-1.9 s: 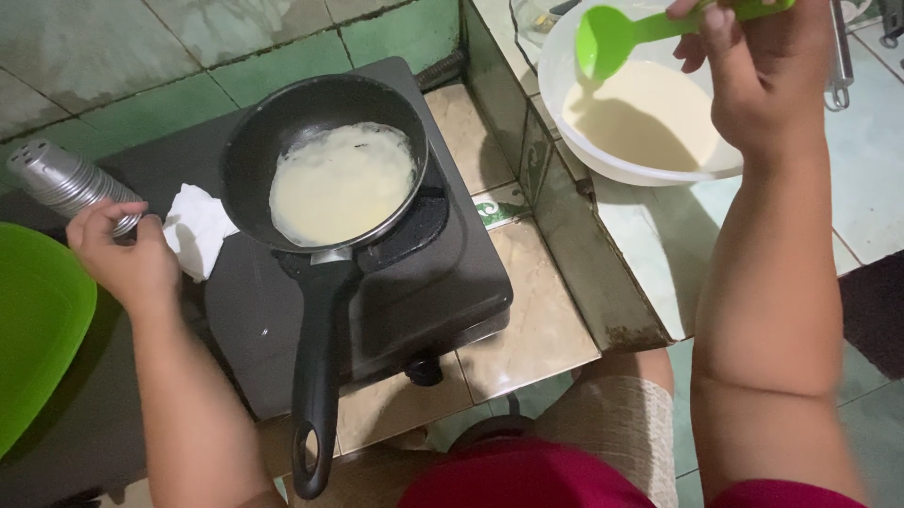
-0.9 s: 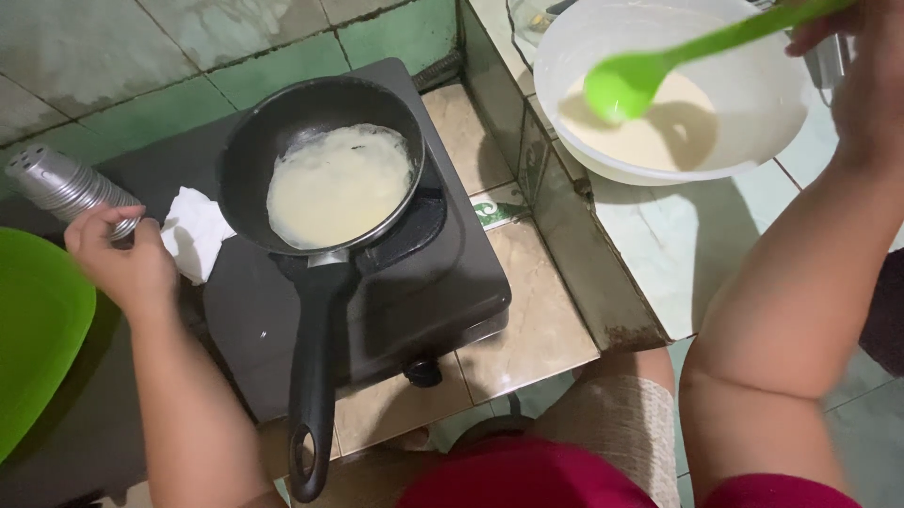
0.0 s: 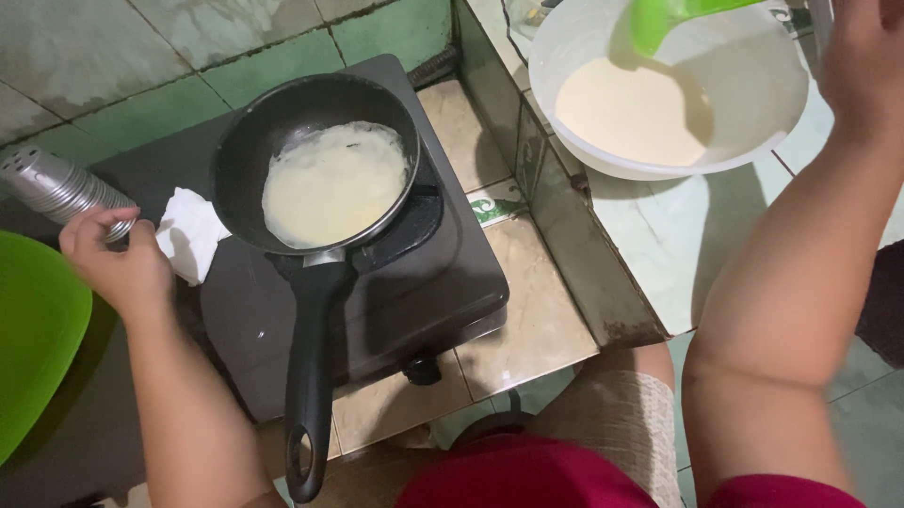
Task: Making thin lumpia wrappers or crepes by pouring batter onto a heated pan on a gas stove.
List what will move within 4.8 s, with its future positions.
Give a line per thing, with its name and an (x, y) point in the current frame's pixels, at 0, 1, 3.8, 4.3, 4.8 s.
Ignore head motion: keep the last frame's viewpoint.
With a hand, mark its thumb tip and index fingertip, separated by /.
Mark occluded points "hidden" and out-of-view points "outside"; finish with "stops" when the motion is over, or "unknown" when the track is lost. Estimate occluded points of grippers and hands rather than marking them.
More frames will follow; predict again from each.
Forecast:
green plastic ladle: (695, 7) (685, 8) hidden hidden (658, 59)

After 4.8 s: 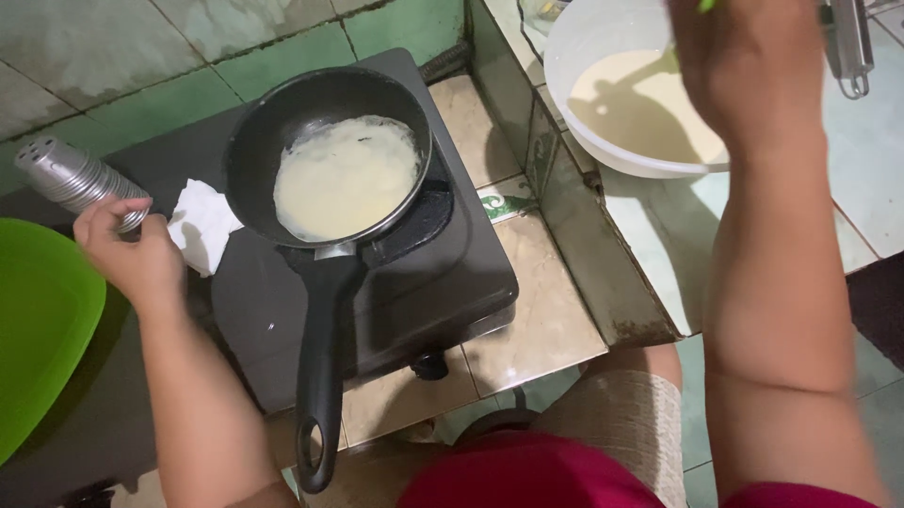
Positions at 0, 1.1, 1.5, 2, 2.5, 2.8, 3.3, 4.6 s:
green plastic ladle: (678, 51) (674, 49) (689, 22) (657, 37) (705, 18) (670, 24) (685, 24) (688, 32)
right hand: (705, 5)/outside (768, 7)/outside (740, 16)/(737, 11) (725, 13)/(716, 14) (771, 5)/(766, 3) (718, 19)/(716, 1) (730, 15)/(725, 8) (743, 23)/(726, 16)

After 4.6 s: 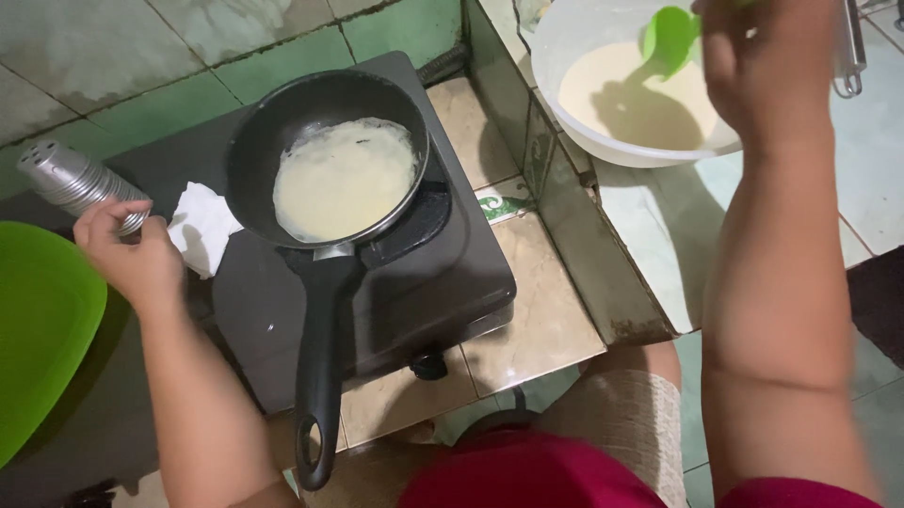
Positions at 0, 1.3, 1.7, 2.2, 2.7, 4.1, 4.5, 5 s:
green plastic ladle: (681, 31) (642, 21) (626, 15) (649, 59) (729, 66) (735, 55) (680, 47) (667, 15)
right hand: (735, 22)/(718, 16) (676, 10)/(674, 3) (663, 12)/(662, 15) outside outside/(798, 14) outside/(804, 13) outside/(753, 4) outside/(790, 7)

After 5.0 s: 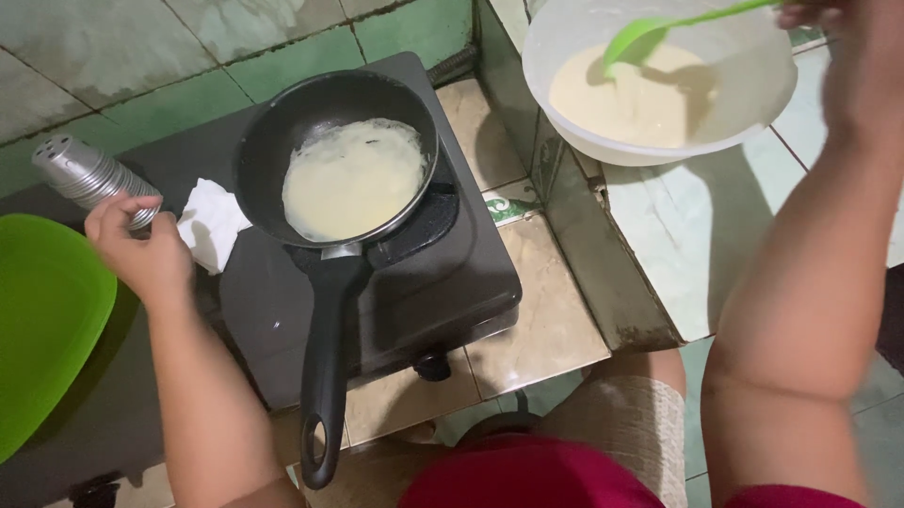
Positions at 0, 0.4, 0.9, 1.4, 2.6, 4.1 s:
green plastic ladle: (684, 21) (714, 46) (692, 75) (688, 11) (732, 89) (685, 52)
right hand: outside/(809, 16) outside/(787, 20) outside outside/(800, 31) outside/(808, 22) outside

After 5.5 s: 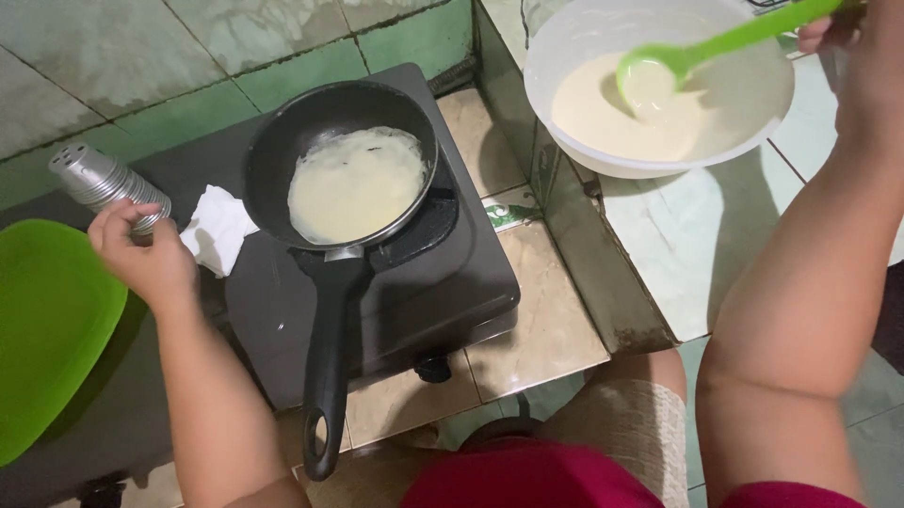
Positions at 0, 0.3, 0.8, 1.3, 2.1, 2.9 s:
green plastic ladle: (720, 44) (716, 35) (724, 81) (720, 9) (659, 54) (715, 53)
right hand: outside/(818, 37) outside/(807, 8) (835, 23)/(825, 6) outside/(839, 43) (755, 16)/(737, 1) outside/(818, 26)

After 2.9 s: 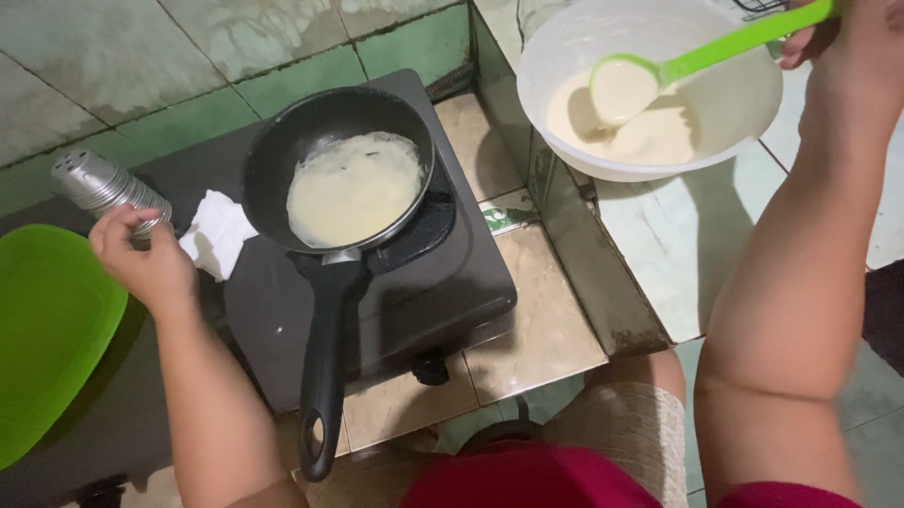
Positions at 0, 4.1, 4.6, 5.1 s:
green plastic ladle: (709, 54) hidden (577, 121) (577, 121)
left hand: (158, 227)/(154, 220) (180, 229)/(190, 230) (201, 242)/(209, 238) (198, 243)/(207, 239)

